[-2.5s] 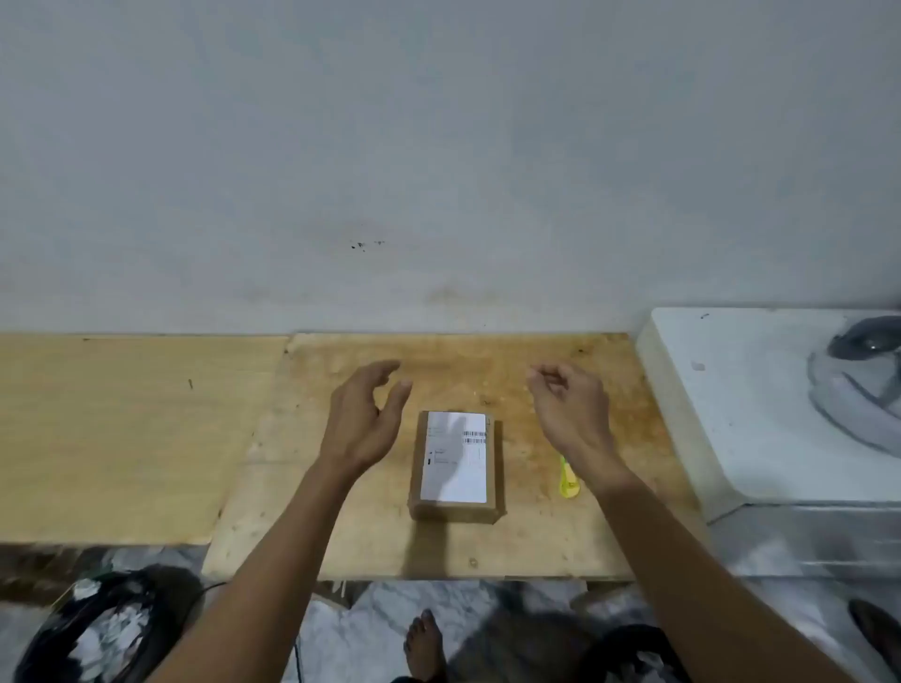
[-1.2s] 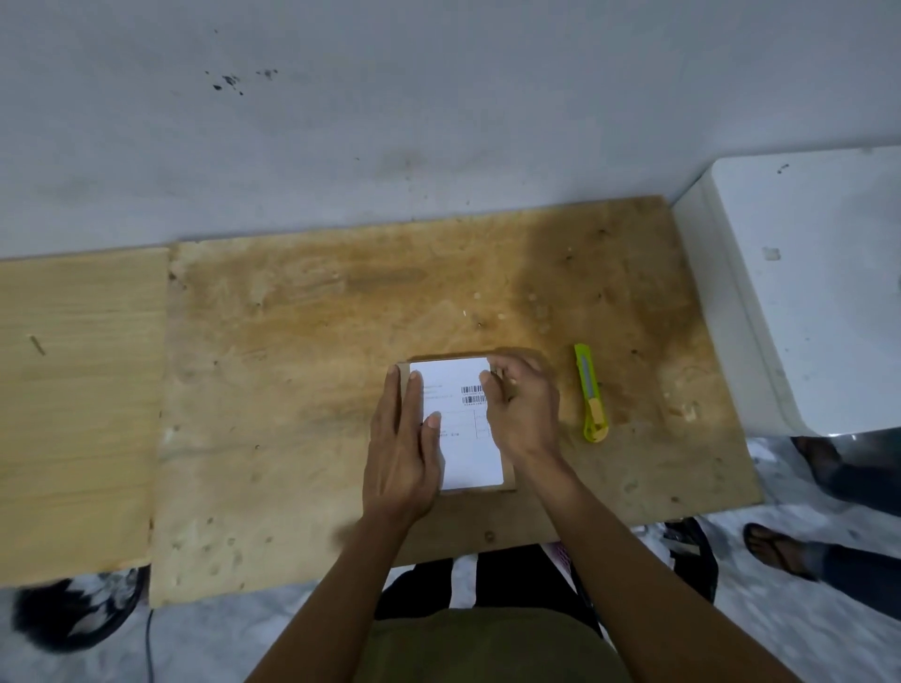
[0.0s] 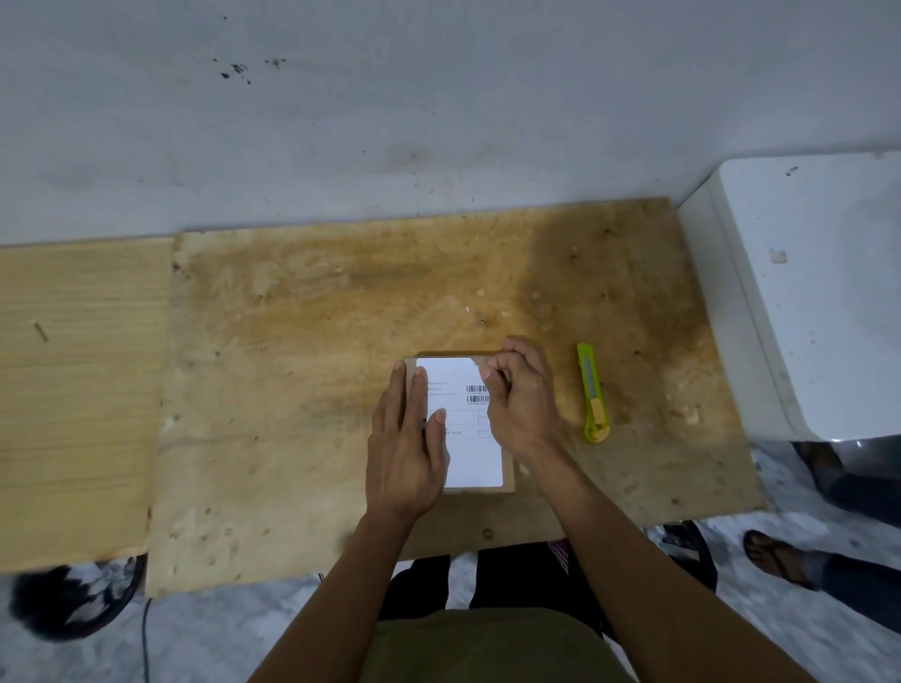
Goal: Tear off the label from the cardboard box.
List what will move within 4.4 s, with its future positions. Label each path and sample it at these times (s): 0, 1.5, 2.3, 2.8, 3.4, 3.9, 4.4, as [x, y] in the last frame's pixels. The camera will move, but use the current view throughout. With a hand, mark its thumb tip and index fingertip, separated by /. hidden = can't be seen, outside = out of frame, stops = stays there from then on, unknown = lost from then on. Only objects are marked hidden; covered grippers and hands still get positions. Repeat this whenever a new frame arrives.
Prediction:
left hand: [434, 414]/[416, 371] [430, 410]/[402, 369] [413, 406]/[404, 368] [473, 475]/[408, 372] [454, 498]/[407, 383] [451, 504]/[407, 386] [452, 510]/[409, 387]
right hand: [494, 370]/[489, 376] [491, 367]/[483, 367] [489, 381]/[493, 398] [471, 387]/[474, 374] [478, 379]/[484, 392] [499, 391]/[497, 409] [511, 393]/[504, 398]

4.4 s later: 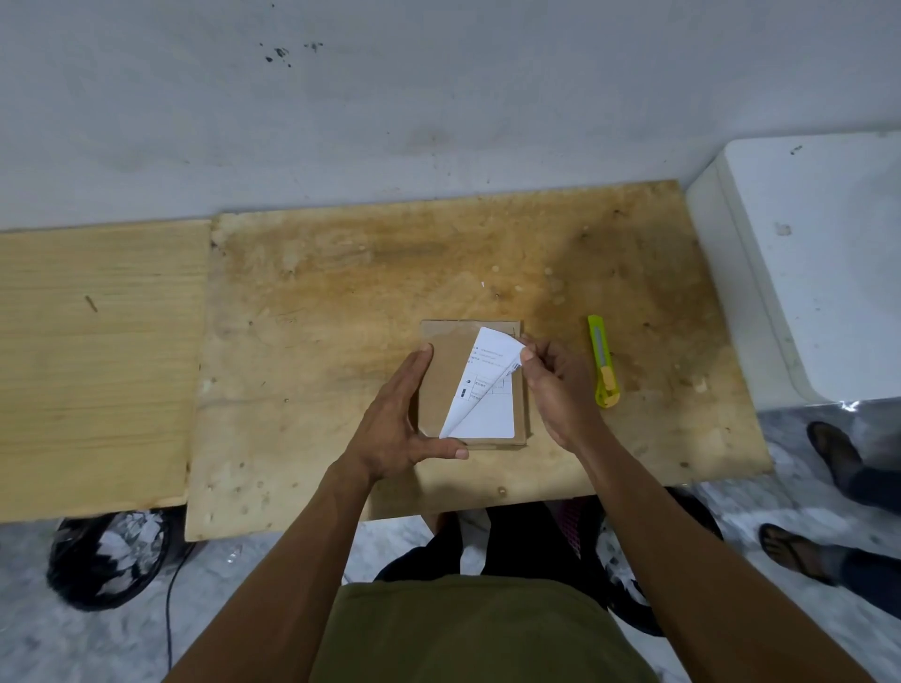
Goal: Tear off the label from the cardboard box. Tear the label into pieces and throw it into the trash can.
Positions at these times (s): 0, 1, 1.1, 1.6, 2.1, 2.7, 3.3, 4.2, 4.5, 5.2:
white paper shipping label: [484, 386] [493, 388] [496, 389] [506, 391] [513, 395] [540, 362] [544, 371] [813, 544] [893, 661] [830, 509]
left hand: [470, 454]/[429, 344] [454, 449]/[428, 343] [455, 449]/[428, 345] [455, 439]/[429, 344] [457, 436]/[429, 343] [457, 435]/[435, 343] [530, 399]/[523, 376] [824, 557]/[790, 526] outside/[891, 610] [830, 496]/[815, 486]
right hand: [524, 351]/[518, 353] [516, 358]/[525, 357] [521, 360]/[528, 362] [532, 372]/[536, 376] [540, 366]/[533, 375] [579, 342]/[574, 348] [580, 361]/[605, 346] [845, 552]/[832, 530] outside outside

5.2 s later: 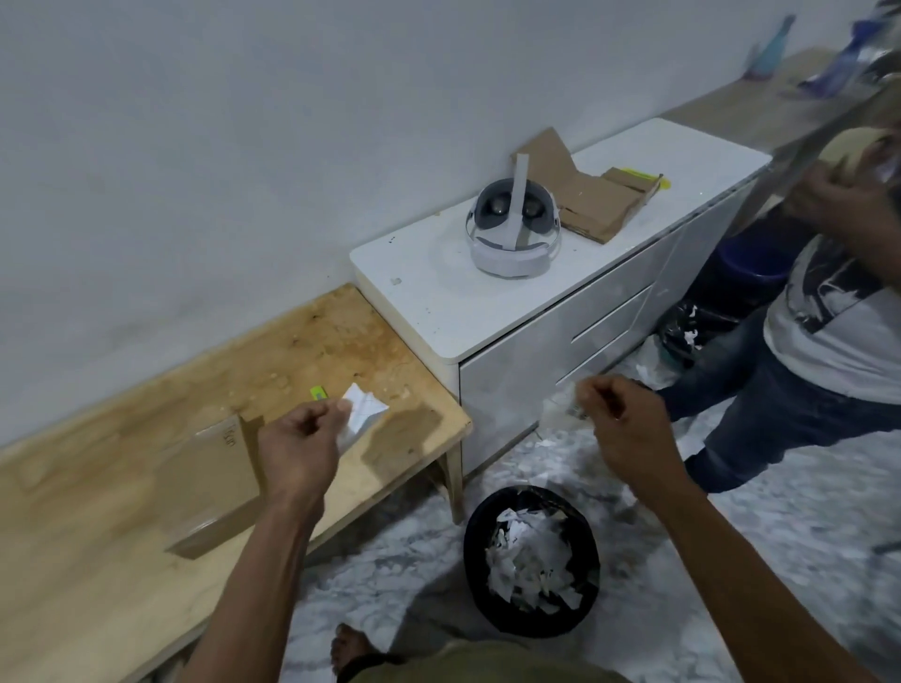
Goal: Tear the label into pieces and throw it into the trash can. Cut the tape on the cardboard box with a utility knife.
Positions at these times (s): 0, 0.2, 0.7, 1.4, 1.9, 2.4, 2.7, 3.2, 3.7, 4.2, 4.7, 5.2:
white paper shipping label: [359, 411] [455, 416] [460, 438] [472, 451] [416, 436] [520, 491] [542, 511] hidden hidden hidden hidden hidden
left hand: [345, 403]/[344, 403] [408, 420]/[414, 408] [432, 426]/[430, 381] [451, 423]/[449, 428] [395, 426]/[394, 422] [500, 489]/[499, 495] [529, 518]/[525, 512] [533, 494]/[523, 484] [459, 452]/[457, 449] [259, 517]/[253, 511] [161, 494]/[139, 486] [197, 471]/[147, 466]
right hand: [583, 387]/[578, 395] [497, 386]/[491, 389] [463, 410]/[462, 394] [481, 420]/[482, 421] [581, 417]/[582, 416] [586, 499]/[587, 511] [586, 513]/[586, 514] [593, 501]/[598, 501] [523, 453]/[521, 445] [333, 464]/[330, 455] [272, 417]/[268, 409] [318, 417]/[330, 405]

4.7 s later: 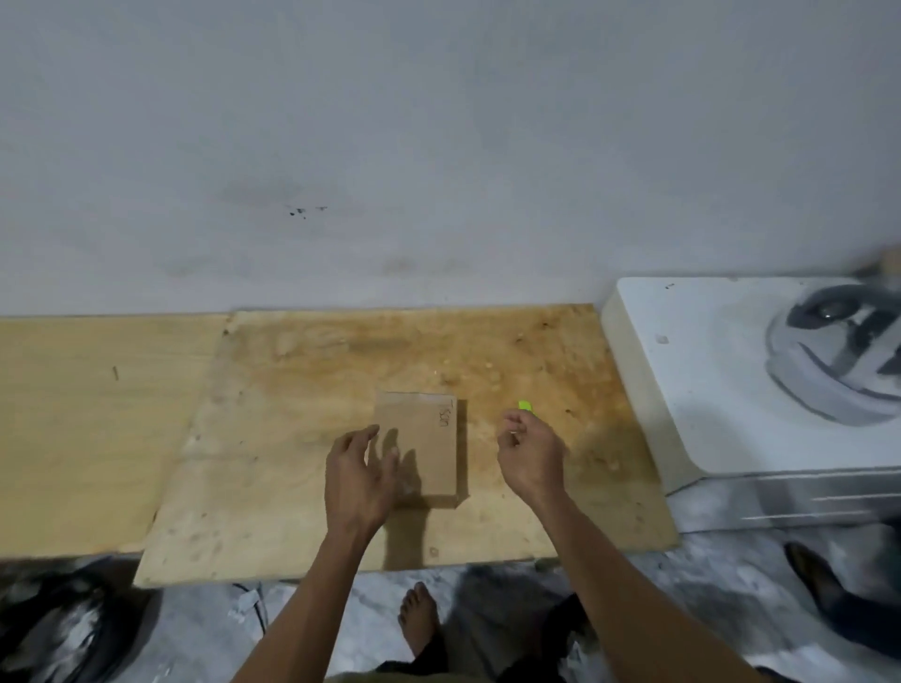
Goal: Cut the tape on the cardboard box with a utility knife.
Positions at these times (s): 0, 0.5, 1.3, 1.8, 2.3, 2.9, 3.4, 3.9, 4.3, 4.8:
green and yellow utility knife: [525, 411] [530, 432] [464, 379] [443, 356] [415, 399] [410, 389] [410, 390] [407, 389] [418, 390] [430, 388]
left hand: [393, 451]/[376, 429] [418, 439]/[378, 404] [408, 433]/[382, 407] [399, 414]/[380, 386] [401, 450]/[381, 423] [404, 434]/[384, 410] stops
right hand: [506, 432]/[502, 419] [523, 438]/[536, 431] [464, 385]/[451, 362] [443, 359]/[439, 351] [424, 394]/[403, 374] [420, 383]/[396, 369] [419, 384]/[395, 371] [417, 386]/[394, 374] [428, 387]/[402, 370] [440, 386]/[413, 368]

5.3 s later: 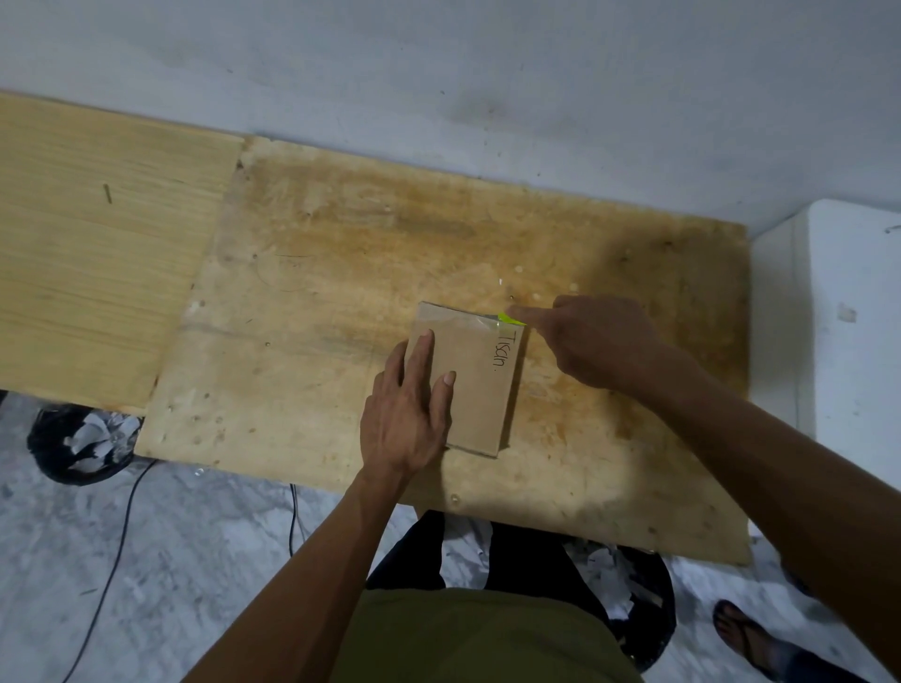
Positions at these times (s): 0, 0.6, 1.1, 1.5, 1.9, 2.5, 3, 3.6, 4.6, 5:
small brown cardboard box: [462, 379] [462, 379] [462, 379] [462, 379] [462, 379] [462, 379] [462, 379] [463, 377] [493, 375] [494, 374]
green and yellow utility knife: [512, 320] [535, 326] [554, 334] [564, 341] [569, 341] [566, 328] [527, 293] [553, 396] [592, 325] [600, 379]
left hand: [447, 373]/[424, 332] [448, 373]/[428, 332] [449, 372]/[430, 333] [450, 373]/[431, 331] [450, 373]/[431, 331] [452, 373]/[432, 330] [452, 371]/[432, 328] [466, 342]/[438, 288] [448, 368]/[409, 343] [524, 399]/[512, 322]
right hand: [543, 319]/[500, 291] [562, 323]/[525, 299] [581, 340]/[553, 311] [587, 352]/[560, 320] [592, 351]/[565, 321] [585, 342]/[566, 308] [516, 313]/[527, 288] [492, 417]/[539, 409] [552, 345]/[563, 337] [594, 392]/[605, 353]

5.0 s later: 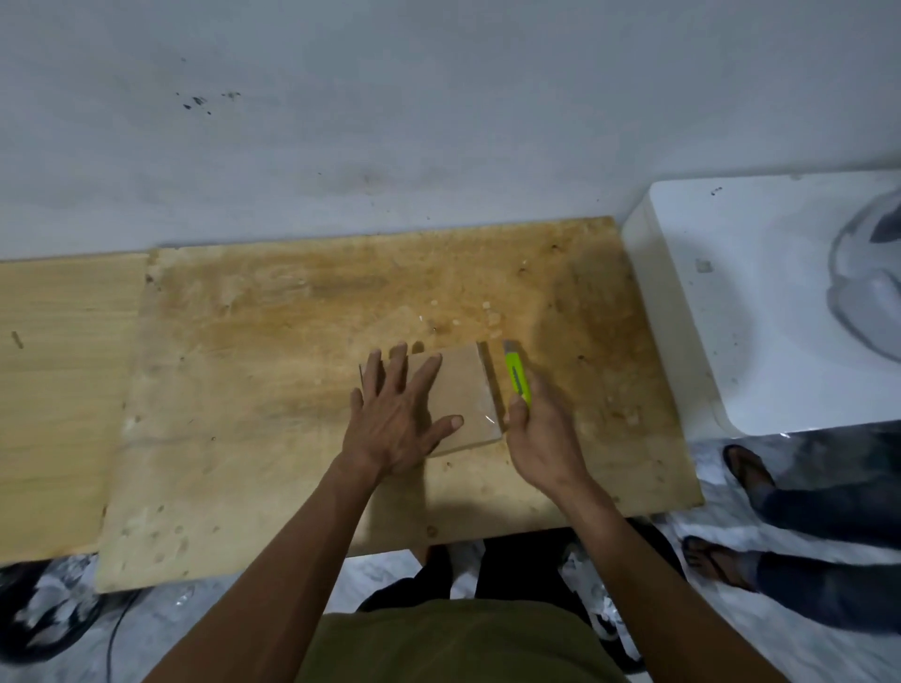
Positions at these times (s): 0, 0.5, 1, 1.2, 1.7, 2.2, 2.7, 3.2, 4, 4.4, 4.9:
green and yellow utility knife: [518, 379] [500, 374] [494, 371] [493, 371] [495, 391] [498, 405] [502, 422] [509, 455] [546, 390] [550, 384] [544, 377]
left hand: [462, 417]/[434, 351] [461, 418]/[434, 353] [460, 417]/[433, 353] [460, 417]/[433, 353] [460, 417]/[432, 352] [460, 417]/[432, 352] [459, 416]/[431, 353] [453, 417]/[431, 354] [437, 404]/[422, 356] stops
right hand: [516, 392]/[516, 355] [504, 385]/[505, 346] [495, 384]/[496, 353] [496, 393]/[501, 347] [502, 419]/[504, 367] [508, 432]/[506, 378] [514, 452]/[510, 393] [522, 497]/[520, 430] [550, 388]/[543, 397] [549, 397]/[547, 369] [541, 393]/[553, 371]

